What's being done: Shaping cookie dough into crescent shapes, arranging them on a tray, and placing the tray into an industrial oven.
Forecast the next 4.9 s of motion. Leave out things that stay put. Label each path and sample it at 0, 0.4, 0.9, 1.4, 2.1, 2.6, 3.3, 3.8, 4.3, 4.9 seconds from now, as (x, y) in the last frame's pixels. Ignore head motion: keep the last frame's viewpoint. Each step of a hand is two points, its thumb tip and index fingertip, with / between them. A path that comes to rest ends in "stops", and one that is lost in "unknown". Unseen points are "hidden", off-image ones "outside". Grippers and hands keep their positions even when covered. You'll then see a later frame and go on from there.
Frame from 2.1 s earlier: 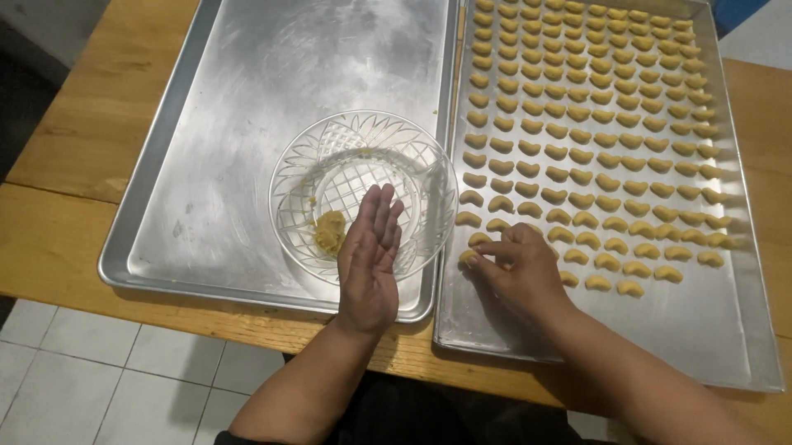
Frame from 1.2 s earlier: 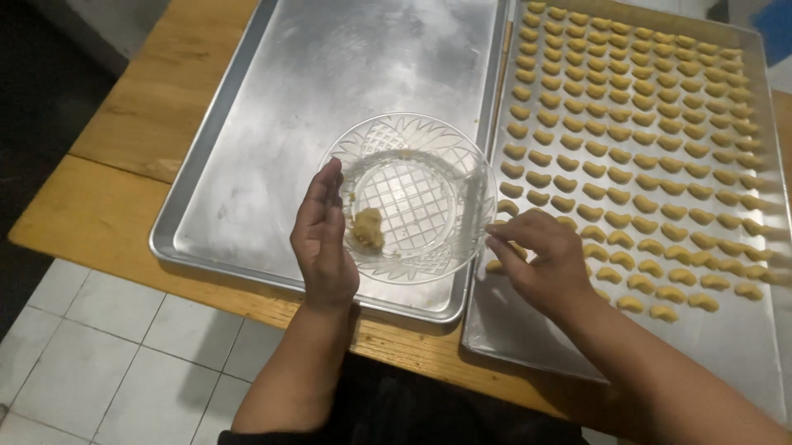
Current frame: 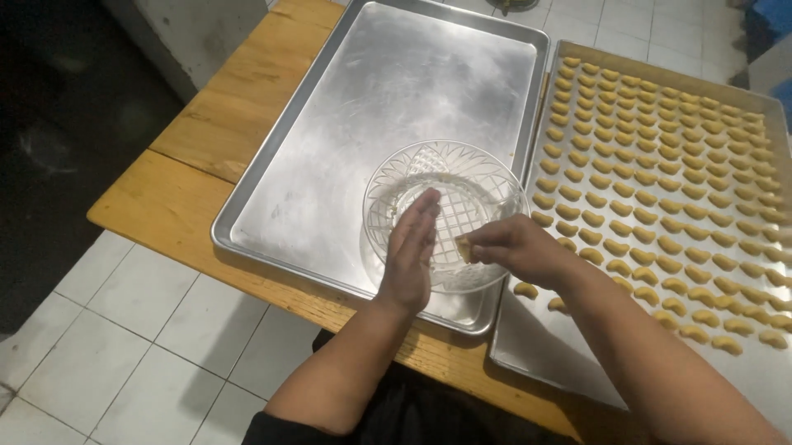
small yellow dough piece: (465, 248) (523, 284) hidden hidden hidden hidden hidden hidden (588, 256) hidden
left hand: (425, 216)/(432, 191) (484, 219)/(558, 232) (544, 247)/(602, 260) (547, 258)/(629, 264) (559, 215)/(669, 235) (552, 238)/(643, 198) (574, 195)/(670, 177) (578, 199)/(689, 179) (549, 190)/(610, 202) (738, 271)/(690, 263)
right hand: (469, 251)/(456, 243) (545, 270)/(548, 235) (588, 333)/(618, 238) (549, 392)/(607, 286) (591, 294)/(659, 207) (577, 217)/(635, 173) (586, 205)/(680, 173) (558, 280)/(622, 198) (617, 259)/(636, 240) (667, 323)/(665, 321)

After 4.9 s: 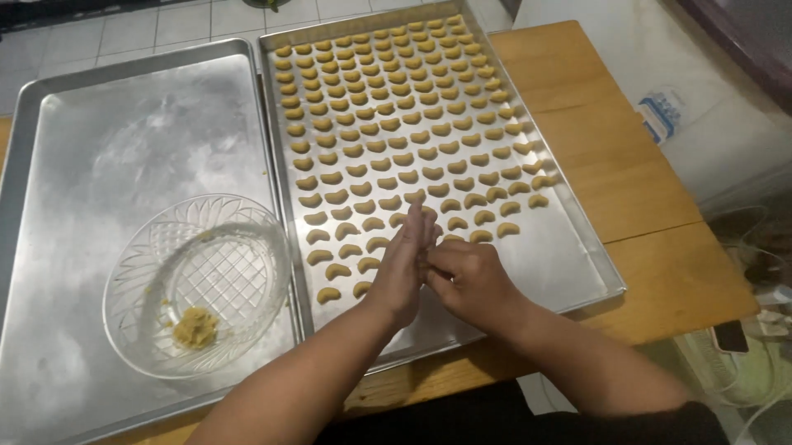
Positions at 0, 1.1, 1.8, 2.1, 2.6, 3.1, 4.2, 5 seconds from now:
left hand: (408, 212)/(415, 204) (449, 222)/(455, 214) (183, 286)/(179, 246) (93, 320)/(78, 292) (81, 328)/(67, 303) (113, 316)/(87, 295) (146, 288)/(214, 260) (165, 276)/(244, 232)
right hand: (422, 269)/(418, 269) (537, 227)/(534, 210) (369, 258)/(350, 249) (246, 302)/(226, 298) (225, 318)/(208, 319) (251, 300)/(252, 303) (208, 368)/(172, 280) (262, 338)/(250, 236)

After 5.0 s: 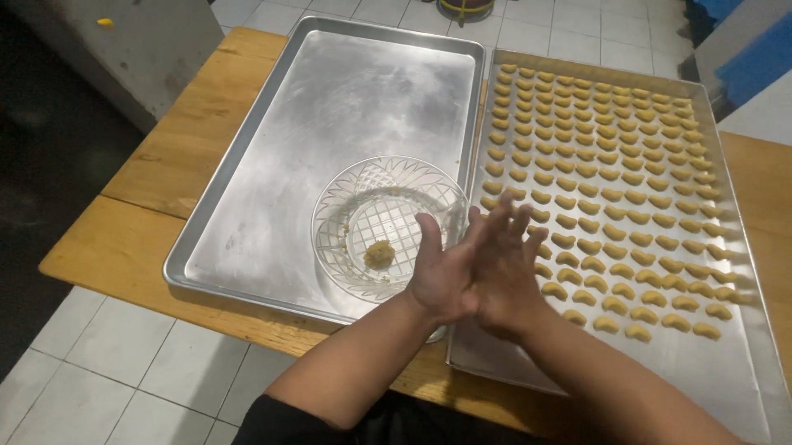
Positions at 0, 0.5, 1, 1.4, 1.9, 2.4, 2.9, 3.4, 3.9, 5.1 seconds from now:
small yellow dough piece: hidden hidden hidden hidden (520, 289) (573, 326) (683, 329) (671, 334) stops
left hand: (411, 211)/(497, 206) (476, 251)/(585, 230) (494, 269)/(584, 226) (485, 231)/(590, 233) (468, 230)/(554, 227) (613, 273)/(604, 254) (633, 287)/(616, 270) (632, 289)/(610, 271) (415, 225)/(402, 192) (352, 201)/(359, 187)
right hand: (458, 299)/(491, 211) (515, 286)/(576, 204) (512, 315)/(568, 230) (498, 296)/(549, 229) (532, 304)/(546, 278) (582, 332)/(585, 323) (690, 334)/(696, 323) (685, 341)/(689, 324) (519, 281)/(516, 259) (428, 263)/(424, 263)

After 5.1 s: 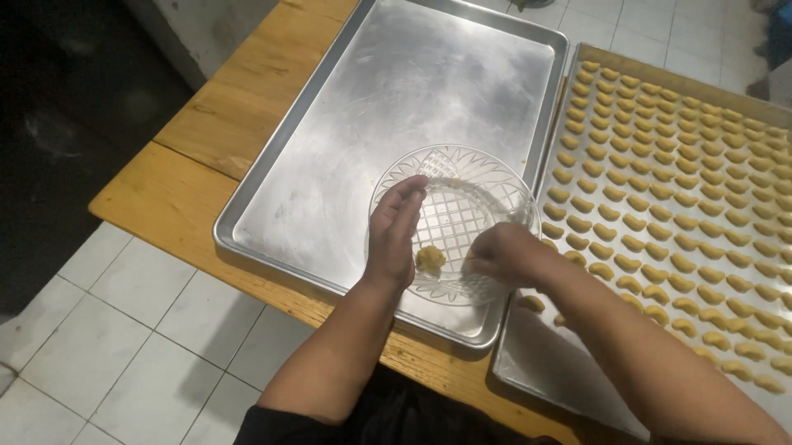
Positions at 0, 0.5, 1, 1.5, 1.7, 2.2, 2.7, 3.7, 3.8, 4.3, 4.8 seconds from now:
small yellow dough piece: (470, 256) (484, 273) hidden hidden hidden hidden hidden (655, 370) (682, 375) outside (771, 390)
left hand: (418, 193)/(423, 177) (469, 212)/(532, 216) (500, 237)/(597, 239) (538, 285)/(635, 264) (546, 263)/(647, 266) (586, 308)/(699, 279) (596, 275)/(705, 267) (689, 306)/(676, 286) (730, 332)/(699, 307) (746, 375)/(721, 355) (752, 383)/(718, 364)
right hand: (474, 265)/(469, 264) (487, 282)/(498, 256) (527, 321)/(545, 228) (573, 330)/(629, 238) (550, 382)/(600, 280) (616, 321)/(690, 246) (588, 355)/(647, 265) (656, 376)/(661, 361) (672, 382)/(675, 372) (790, 402)/outside (777, 401)/(782, 380)

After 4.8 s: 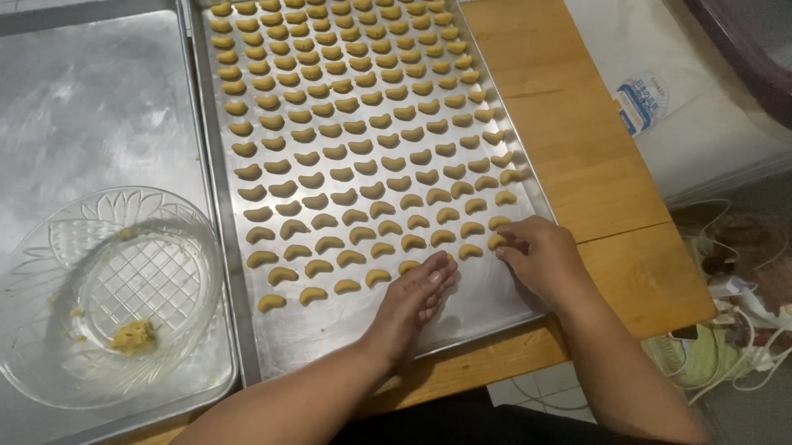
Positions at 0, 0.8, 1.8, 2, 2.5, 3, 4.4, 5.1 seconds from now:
small yellow dough piece: hidden hidden (147, 315) (143, 319) (132, 333) hidden hidden hidden
left hand: (439, 272)/(442, 254) (29, 341)/(15, 302) (16, 335)/(18, 304) (18, 336)/(19, 305) (25, 324)/(62, 287) outside/(1, 321) (76, 378)/(204, 239) (152, 309)/(278, 245)
right hand: (502, 249)/(500, 228) (209, 328)/(187, 325) (154, 319)/(142, 306) (171, 303)/(161, 302) (138, 338)/(127, 327) (59, 386)/(31, 282) (216, 375)/(219, 255) (240, 340)/(255, 244)

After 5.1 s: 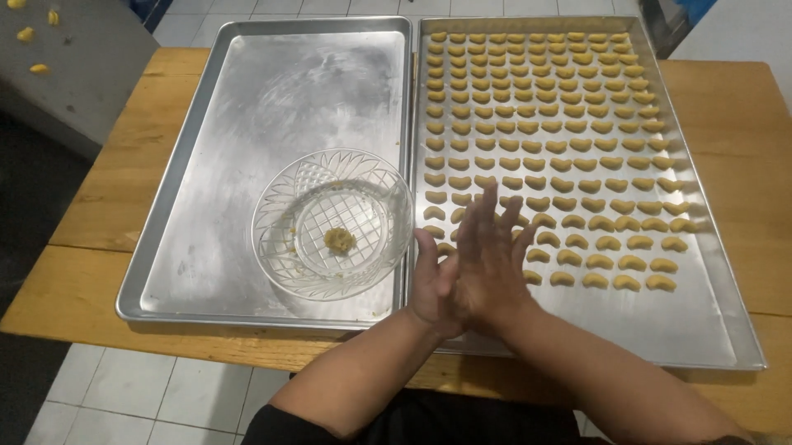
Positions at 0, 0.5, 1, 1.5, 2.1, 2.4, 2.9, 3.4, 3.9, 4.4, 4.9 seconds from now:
small yellow dough piece: hidden (482, 277) (639, 266) (738, 259) (733, 253) hidden hidden hidden hidden hidden (625, 274)
left hand: (399, 227)/(503, 206) (412, 232)/(483, 211) (535, 249)/(535, 233) (627, 287)/(619, 280) (633, 282)/(623, 275) (597, 265)/(595, 252) (319, 214)/(315, 192) (294, 210)/(304, 195) (294, 211)/(305, 196) (318, 214)/(365, 195) (304, 222)/(369, 199)
right hand: (437, 276)/(473, 204) (469, 295)/(474, 270) (526, 303)/(522, 293) (708, 265)/(717, 256) (707, 267)/(709, 250) (654, 255)/(661, 229) (406, 244)/(398, 238) (352, 248)/(359, 241) (359, 244)/(362, 245) (354, 258)/(350, 243) (352, 289)/(355, 206)

